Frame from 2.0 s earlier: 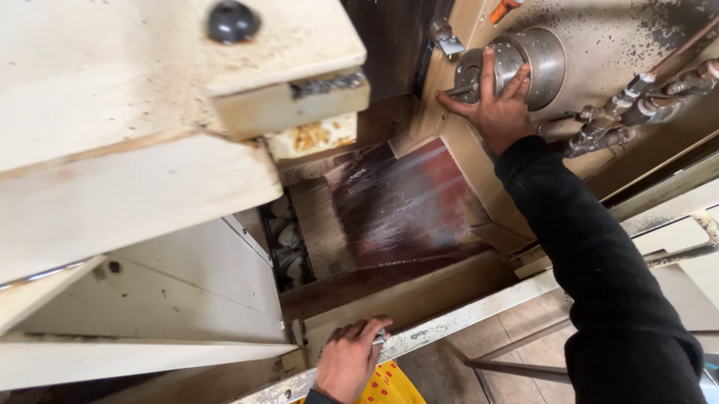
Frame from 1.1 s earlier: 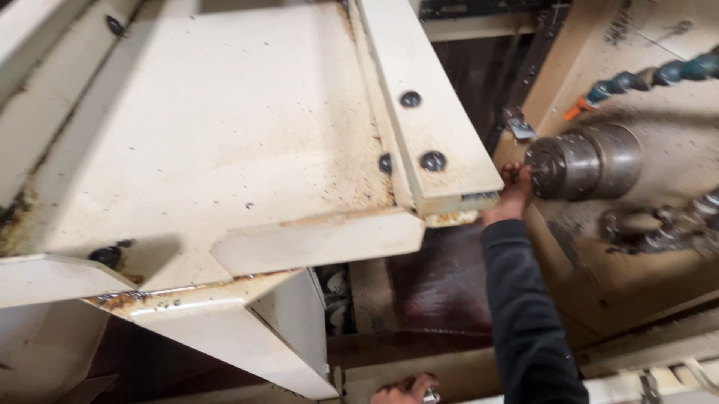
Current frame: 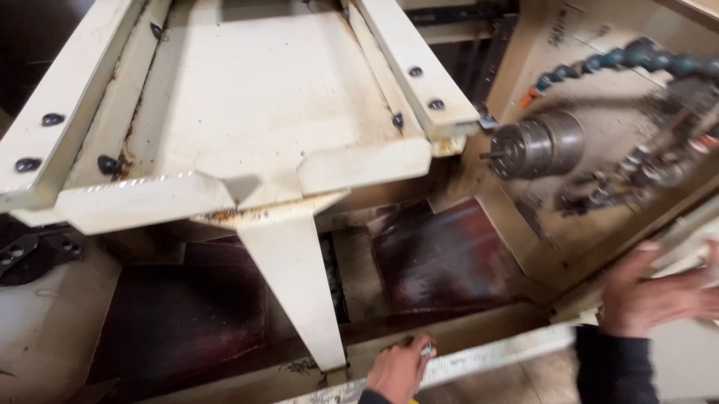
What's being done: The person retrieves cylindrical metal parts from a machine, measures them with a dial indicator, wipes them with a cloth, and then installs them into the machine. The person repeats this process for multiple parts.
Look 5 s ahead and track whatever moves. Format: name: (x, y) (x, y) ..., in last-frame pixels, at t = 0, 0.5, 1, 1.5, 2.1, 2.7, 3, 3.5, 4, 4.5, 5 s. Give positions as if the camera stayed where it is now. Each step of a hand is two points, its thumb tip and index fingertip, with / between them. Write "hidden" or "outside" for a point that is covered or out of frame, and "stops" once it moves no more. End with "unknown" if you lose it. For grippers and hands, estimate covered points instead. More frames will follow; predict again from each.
right cream sliding machine door with windows: (685, 258) (686, 279) (466, 271) (367, 285) (387, 268) (428, 267) (438, 253) (477, 241) (542, 245) (440, 227) (440, 227)
left cream sliding machine door with windows: hidden outside outside outside outside outside outside outside (150, 324) hidden hidden
cylindrical steel shaft: (427, 350) (426, 367) outside outside outside outside outside outside outside outside outside
left hand: (428, 354)/(430, 343) (431, 372)/(429, 359) outside outside outside outside outside outside outside outside outside
right hand: (647, 255)/(690, 243) (665, 314)/(665, 317) (393, 362)/(390, 355) (318, 382)/(322, 377) (346, 360)/(350, 360) (337, 377)/(334, 367) (332, 374)/(330, 364) (333, 381)/(332, 372) outside/(335, 379) outside outside

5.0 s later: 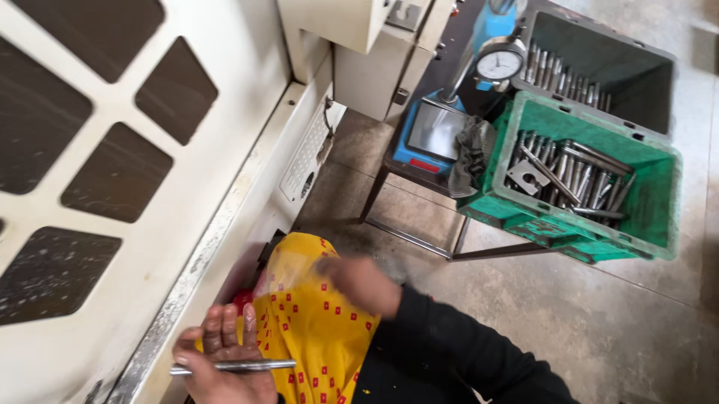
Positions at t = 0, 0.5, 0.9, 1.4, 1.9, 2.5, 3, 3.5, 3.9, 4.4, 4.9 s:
cylindrical steel shaft: (336, 271) (428, 161) (436, 134) (442, 126) (443, 127) (445, 130) (442, 127) (445, 121) (448, 115) (451, 111) (449, 109)
cylindrical steel shaft: (234, 367) (226, 287) (187, 266) (186, 260) (182, 258) (182, 257) (178, 257) (180, 259) stops
left hand: (177, 353)/(201, 335) (237, 283)/(211, 247) (193, 277)/(188, 240) (192, 269)/(184, 237) (187, 266)/(181, 235) (187, 265)/(180, 234) (185, 265)/(179, 235) (184, 267)/(178, 237) (185, 270)/(178, 239) stops
right hand: (340, 283)/(325, 274) (407, 183)/(406, 174) (420, 146)/(423, 139) (425, 144)/(431, 135) (423, 147)/(433, 139) (423, 148)/(436, 140) (420, 148)/(434, 139) (422, 143)/(437, 133) (426, 136)/(440, 129) (428, 132)/(443, 124) (427, 131)/(442, 124)

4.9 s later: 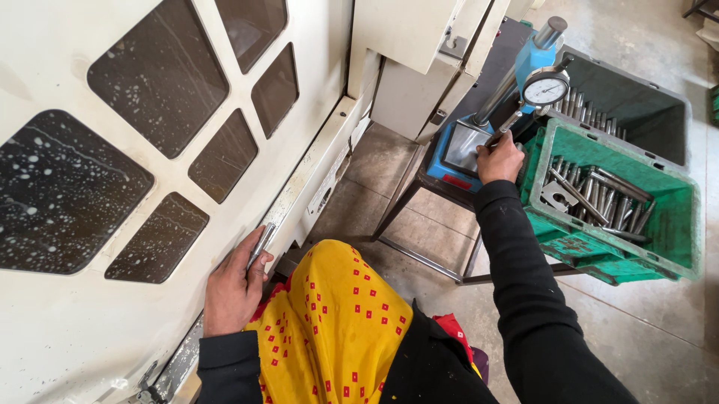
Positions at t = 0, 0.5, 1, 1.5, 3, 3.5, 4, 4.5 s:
cylindrical steel shaft: (503, 129) (501, 133) (315, 273) (284, 268) (227, 275) (222, 277) stops
cylindrical steel shaft: (261, 246) (257, 250) (309, 258) (417, 241) (497, 153) (498, 154) (498, 146) (498, 137)
left hand: (264, 255)/(260, 229) (261, 260)/(256, 233) (294, 263)/(312, 249) (299, 267)/(306, 251) (240, 272)/(242, 255) stops
right hand: (479, 148)/(495, 142) (477, 147)/(484, 146) (335, 297)/(335, 283) (402, 254)/(397, 244) (474, 171)/(486, 165) (474, 170)/(488, 165) (474, 164)/(489, 158) (475, 156)/(489, 150)

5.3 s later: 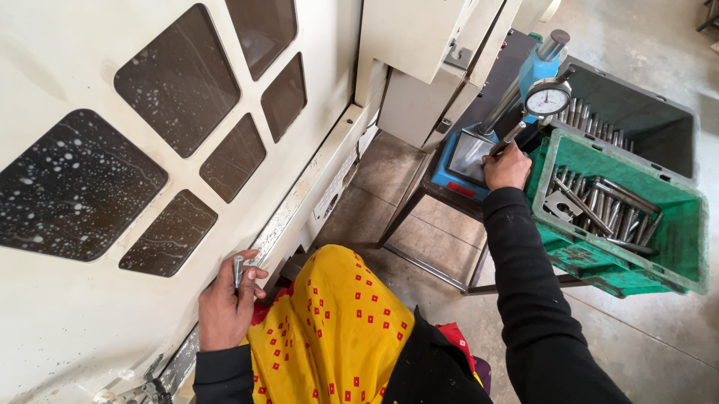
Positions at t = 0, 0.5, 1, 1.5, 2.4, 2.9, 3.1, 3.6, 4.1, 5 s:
cylindrical steel shaft: (237, 273) (239, 272) (238, 272) (238, 273) (239, 272) (240, 272) (241, 272) (242, 273) (238, 275) (293, 324)
cylindrical steel shaft: (508, 138) (509, 170) (502, 160) (504, 153) (510, 150) (513, 136) (512, 133) (511, 133) (525, 164) (317, 302)
left hand: (252, 268)/(254, 254) (253, 268)/(255, 254) (252, 269)/(252, 254) (252, 269)/(253, 254) (251, 268)/(253, 253) (254, 266)/(255, 253) (254, 267)/(255, 254) (255, 268)/(256, 256) (251, 268)/(253, 256) (264, 309)/(284, 282)
right hand: (485, 157)/(497, 150) (508, 174)/(517, 170) (497, 157)/(513, 152) (484, 169)/(502, 163) (486, 167)/(497, 163) (489, 154)/(501, 151) (488, 153)/(498, 150) (485, 155)/(499, 150) (513, 157)/(503, 158) (329, 319)/(328, 303)

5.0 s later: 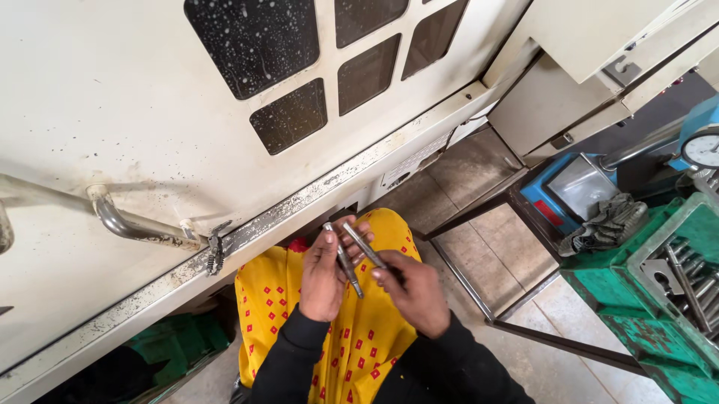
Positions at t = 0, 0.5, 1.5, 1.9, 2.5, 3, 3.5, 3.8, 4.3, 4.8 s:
cylindrical steel shaft: (344, 260) (374, 292) (641, 307) (716, 263) (700, 281) (372, 311) (343, 300) (325, 317) (349, 347) (303, 319)
cylindrical steel shaft: (371, 252) (381, 295) (647, 319) outside outside (390, 323) (366, 304) (360, 305) (362, 331) (336, 302)
flat notched metal gauge plate: (661, 277) (661, 277) (661, 277) (669, 269) (666, 289) (378, 306) (340, 314) (338, 317) (325, 305) (325, 316)
left hand: (327, 234)/(350, 221) (373, 263)/(393, 260) (433, 275)/(445, 276) (409, 283)/(420, 286) (406, 278)/(421, 282) (359, 281)/(376, 292) (315, 284)/(334, 285) (312, 284)/(332, 300) (302, 276)/(319, 289) (298, 284)/(318, 300)
right hand: (375, 272)/(379, 258) (381, 286)/(381, 270) (646, 306)/(629, 301) (703, 272)/outside (658, 291)/(666, 292) (377, 338)/(380, 310) (358, 319)/(354, 303) (345, 327)/(343, 316) (323, 337)/(353, 328) (321, 325)/(325, 324)

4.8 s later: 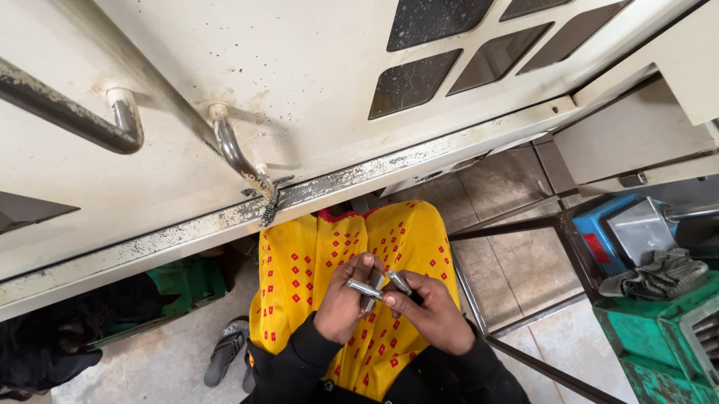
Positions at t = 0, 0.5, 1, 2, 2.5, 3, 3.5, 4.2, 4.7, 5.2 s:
cylindrical steel shaft: (366, 291) (393, 294) (368, 292) (363, 298) (363, 305) (358, 292) (363, 297) (360, 289) (373, 301) (401, 312)
cylindrical steel shaft: (401, 284) (401, 285) (391, 282) (388, 285) (388, 294) (378, 283) (385, 282) (374, 279) (396, 288) (415, 308)
flat notched metal gauge plate: (372, 292) (361, 288) (370, 295) (370, 295) (375, 298) (358, 290) (368, 294) (358, 299) (379, 296) (408, 302)
left hand: (366, 257)/(381, 276) (354, 257)/(368, 268) (363, 263)/(378, 273) (367, 263)/(372, 285) (373, 263)/(376, 278) (351, 257)/(364, 268) (363, 261)/(372, 277) (350, 260)/(365, 272) (372, 264)/(380, 281) (405, 270)/(405, 290)
right hand: (385, 301)/(385, 301) (383, 305)/(396, 284) (385, 305)/(387, 289) (361, 321)/(374, 290) (356, 324)/(375, 311) (374, 301)/(374, 292) (367, 311)/(367, 288) (375, 298)/(375, 267) (364, 326)/(385, 282) (392, 332)/(399, 315)

